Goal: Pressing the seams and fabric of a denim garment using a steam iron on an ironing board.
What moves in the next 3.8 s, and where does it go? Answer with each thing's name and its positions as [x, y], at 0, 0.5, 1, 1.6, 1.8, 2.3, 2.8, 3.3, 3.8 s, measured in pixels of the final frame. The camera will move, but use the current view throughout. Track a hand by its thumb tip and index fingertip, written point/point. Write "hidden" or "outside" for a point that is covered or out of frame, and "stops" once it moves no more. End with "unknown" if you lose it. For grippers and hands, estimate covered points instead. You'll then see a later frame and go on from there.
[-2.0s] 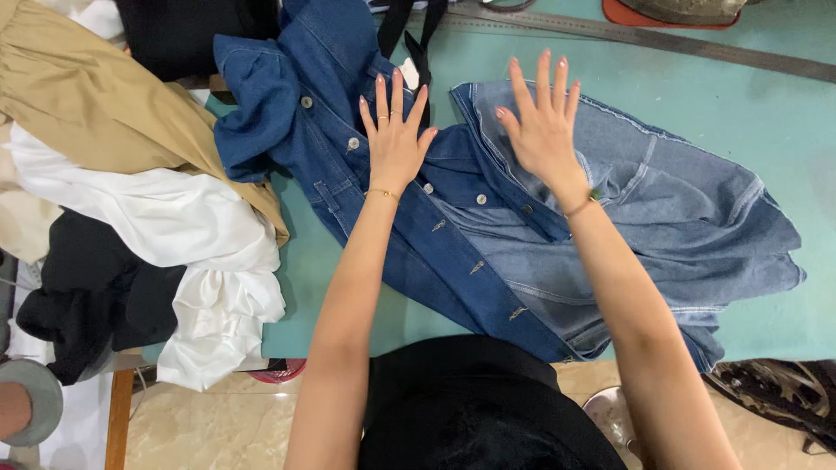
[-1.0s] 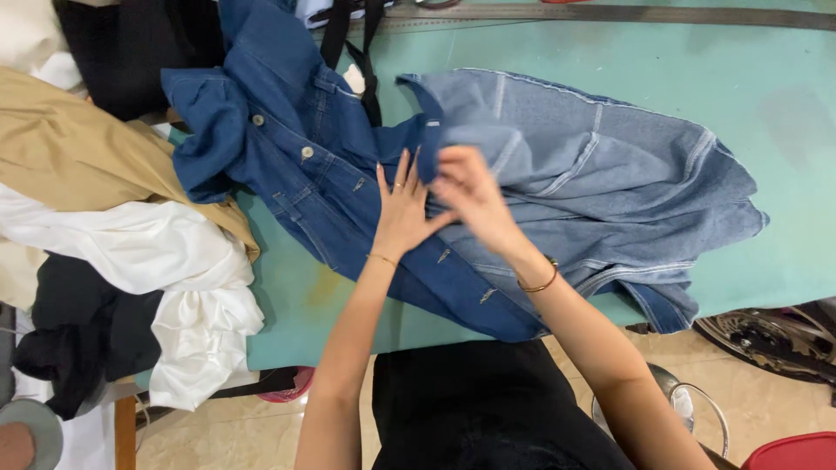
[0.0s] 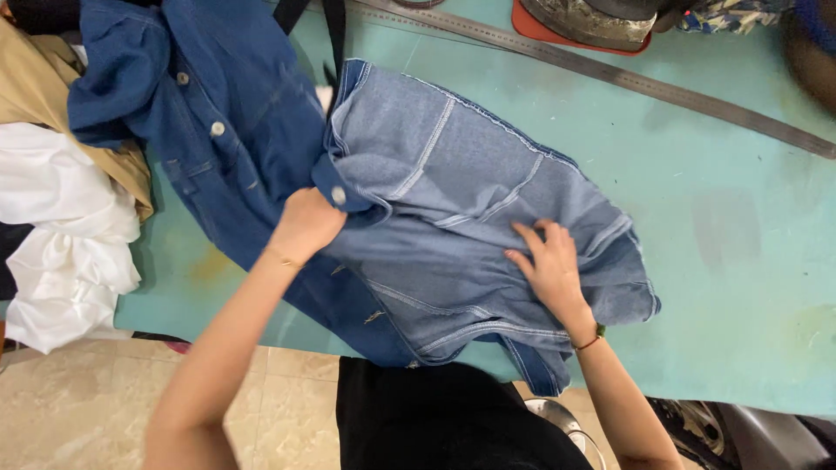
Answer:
blue denim button-up dress: [359, 222] [340, 252] [335, 247] [347, 247] [352, 247] [334, 219] [331, 222] [332, 227] [340, 225]
left hand: [343, 204]/[340, 201] [284, 187]/[269, 217] [371, 192]/[341, 165] [371, 253]/[350, 230] [375, 249]/[354, 214] [266, 136]/[255, 143] [427, 160]/[425, 134] [431, 181]/[431, 146] [410, 194]/[398, 161]
right hand: [508, 251]/[519, 221] [520, 306]/[515, 283] [501, 168]/[498, 155] [538, 130]/[545, 123] [567, 155]/[573, 156] [546, 218]/[548, 213] [481, 156]/[490, 114] [461, 170]/[453, 136] [489, 171]/[500, 129]

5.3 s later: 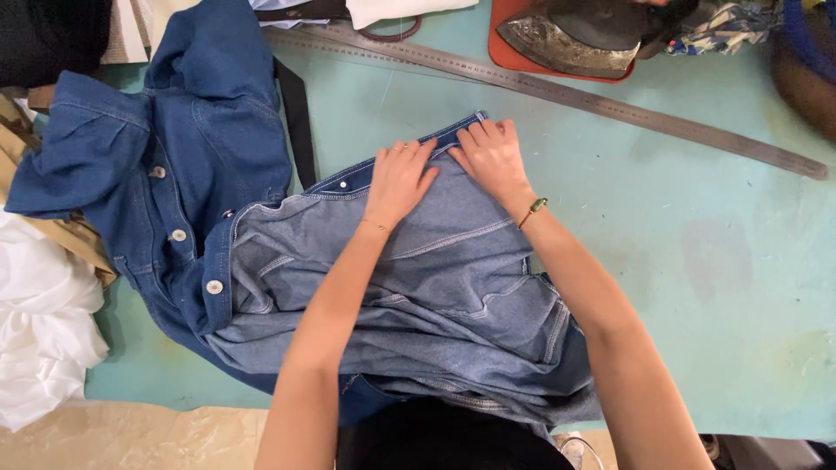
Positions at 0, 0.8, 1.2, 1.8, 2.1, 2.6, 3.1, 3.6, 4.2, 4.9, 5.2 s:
blue denim button-up dress: [307, 274] [311, 266] [319, 265] [322, 265] [323, 262] [316, 263] stops
left hand: [436, 169]/[431, 139] [448, 195]/[453, 150] [450, 192]/[453, 146] [453, 190]/[446, 143] [455, 194]/[447, 146] [455, 190]/[442, 143] [460, 188]/[438, 138] [462, 175]/[462, 142] [474, 168]/[467, 119] [477, 169]/[474, 124] [479, 171]/[478, 127]
right hand: [451, 150]/[463, 139] [471, 205]/[477, 158] [538, 310]/[564, 265] [545, 228]/[552, 211] [494, 144]/[507, 159] [486, 139]/[500, 143] [480, 128]/[490, 121] [482, 152]/[489, 133] [492, 151]/[498, 137] [496, 146]/[504, 143] [498, 148]/[499, 136]

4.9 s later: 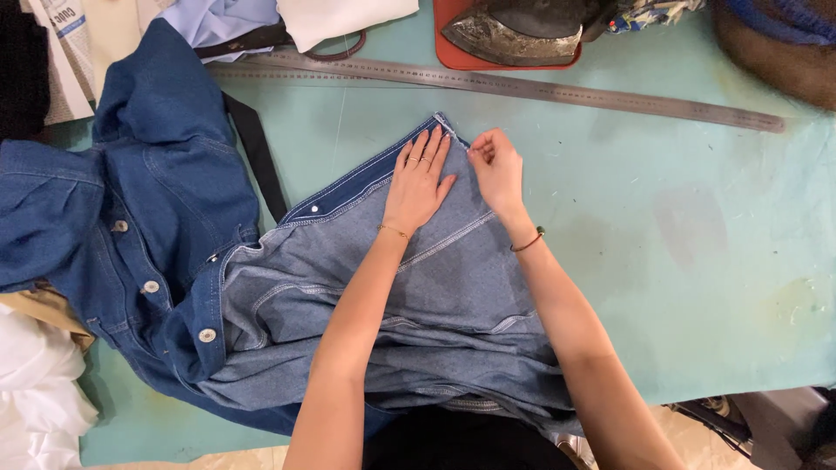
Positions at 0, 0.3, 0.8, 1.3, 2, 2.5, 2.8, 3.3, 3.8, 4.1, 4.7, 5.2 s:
steam iron with red handle: [522, 29] [522, 29] [522, 29] [522, 29] [522, 29] [522, 29] [522, 29] [537, 24] [545, 173] [538, 175] [521, 167] [500, 161]
left hand: [454, 176]/[444, 134] [457, 178]/[448, 136] [449, 178]/[457, 139] [452, 180]/[467, 144] [451, 180]/[466, 153] [453, 183]/[475, 159] [455, 182]/[472, 158] [455, 183]/[471, 159] [458, 188]/[471, 165] [457, 191]/[462, 166] [456, 191]/[446, 156] [443, 182]/[413, 149]
right hand: [469, 151]/[476, 147] [471, 154]/[470, 141] [465, 173]/[459, 154] [475, 184]/[470, 158] [489, 218]/[478, 191] [509, 188]/[506, 158] [553, 18]/outside [523, 19]/outside [528, 144]/[553, 113] [519, 157]/[547, 128] [502, 141]/[529, 117] [476, 137]/[503, 112]

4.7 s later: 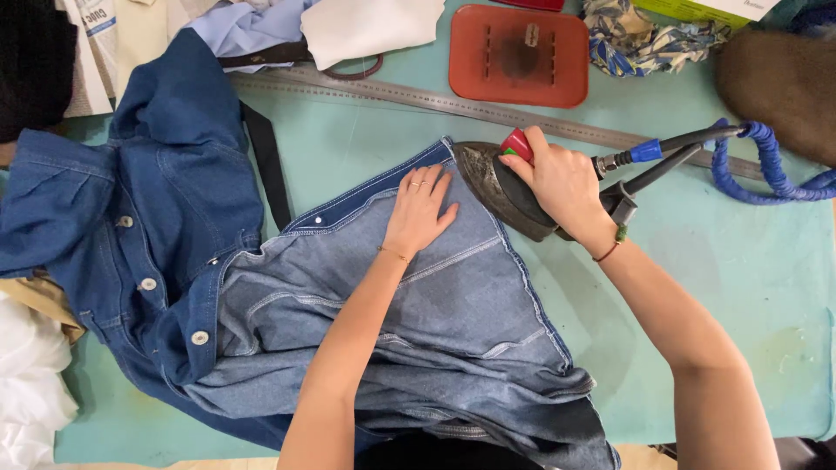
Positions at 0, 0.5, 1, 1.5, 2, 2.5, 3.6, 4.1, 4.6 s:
steam iron with red handle: [520, 187] [500, 179] [485, 151] [485, 151] [468, 147] [479, 169] [464, 161] [439, 172] [404, 176]
left hand: [455, 205]/[448, 171] [443, 195]/[417, 161] [409, 176]/[414, 160] [424, 174]/[425, 164] [438, 202]/[422, 171] [424, 194]/[420, 163] [396, 202]/[392, 187] [319, 207]/[297, 201] [336, 244]/[338, 211]
right hand: [503, 160]/[530, 140] [479, 155]/[506, 133] [465, 116]/[494, 100] [468, 118]/[496, 100] [446, 123]/[471, 98] [460, 136]/[488, 120] [443, 141]/[464, 119] [412, 165]/[435, 139] [370, 168]/[395, 139]

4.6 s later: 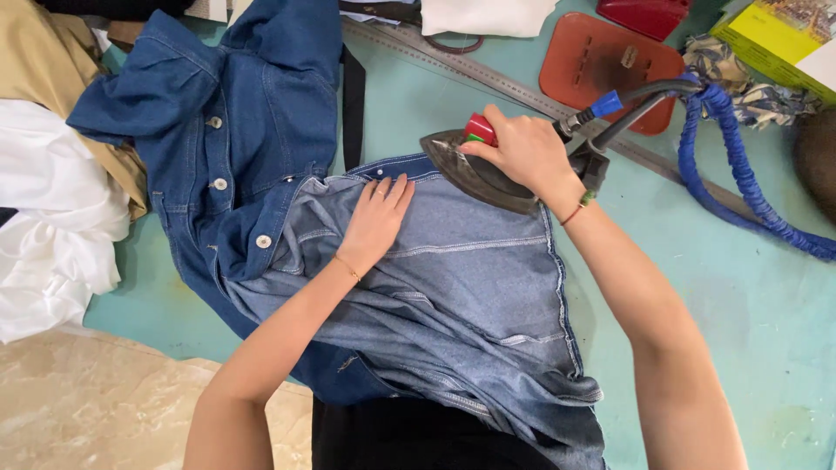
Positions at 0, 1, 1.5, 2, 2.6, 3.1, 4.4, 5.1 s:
blue denim button-up dress: [353, 255] [339, 256] [336, 255] [341, 255] [335, 250] [334, 243] [332, 244] [330, 237]
steam iron with red handle: [491, 164] [453, 179] [447, 172] [447, 178] [434, 157] [439, 163] [443, 175] [538, 189]
left hand: [396, 211]/[409, 181] [275, 182]/[259, 177] [331, 192]/[338, 167] [359, 206]/[361, 183] [408, 252]/[402, 233] [433, 308]/[412, 282] [449, 300]/[439, 286] [446, 299]/[442, 283]
right hand: [461, 147]/[492, 126] [420, 171]/[448, 149] [412, 156]/[449, 140] [408, 163]/[447, 147] [397, 126]/[437, 118] [406, 138]/[446, 129] [413, 152]/[450, 143] [524, 157]/[547, 151]

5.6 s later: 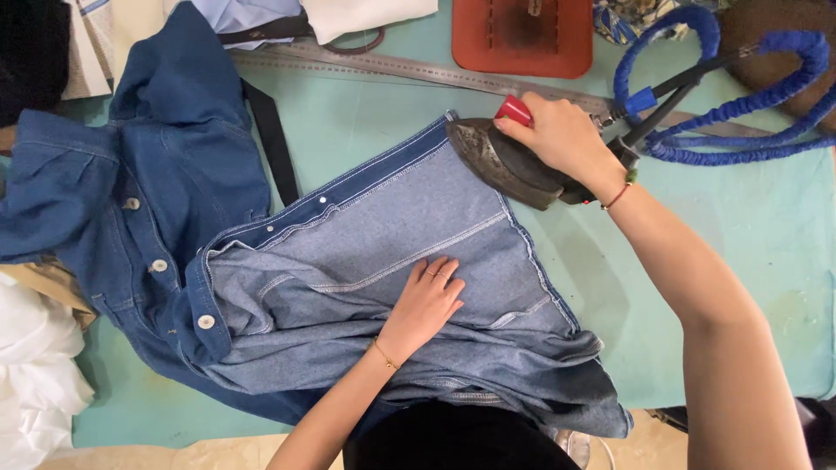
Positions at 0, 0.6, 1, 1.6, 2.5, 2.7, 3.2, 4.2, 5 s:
steam iron with red handle: [517, 159] [552, 182] [547, 169] [550, 178] [535, 167] [535, 172] [534, 168] [510, 159] [520, 143]
left hand: [459, 303]/[455, 285] [464, 294]/[463, 273] [475, 266]/[475, 250] [451, 155]/[470, 140] [405, 154]/[394, 132] [395, 163]/[381, 140] [377, 168]/[361, 155] [357, 175]/[347, 159] [353, 178]/[337, 162]
right hand: [499, 123]/[528, 115] [538, 158]/[565, 150] [531, 143]/[562, 133] [531, 163]/[561, 147] [515, 144]/[549, 131] [515, 152]/[547, 140] [515, 140]/[552, 135] [486, 138]/[518, 128] [500, 121]/[532, 104]

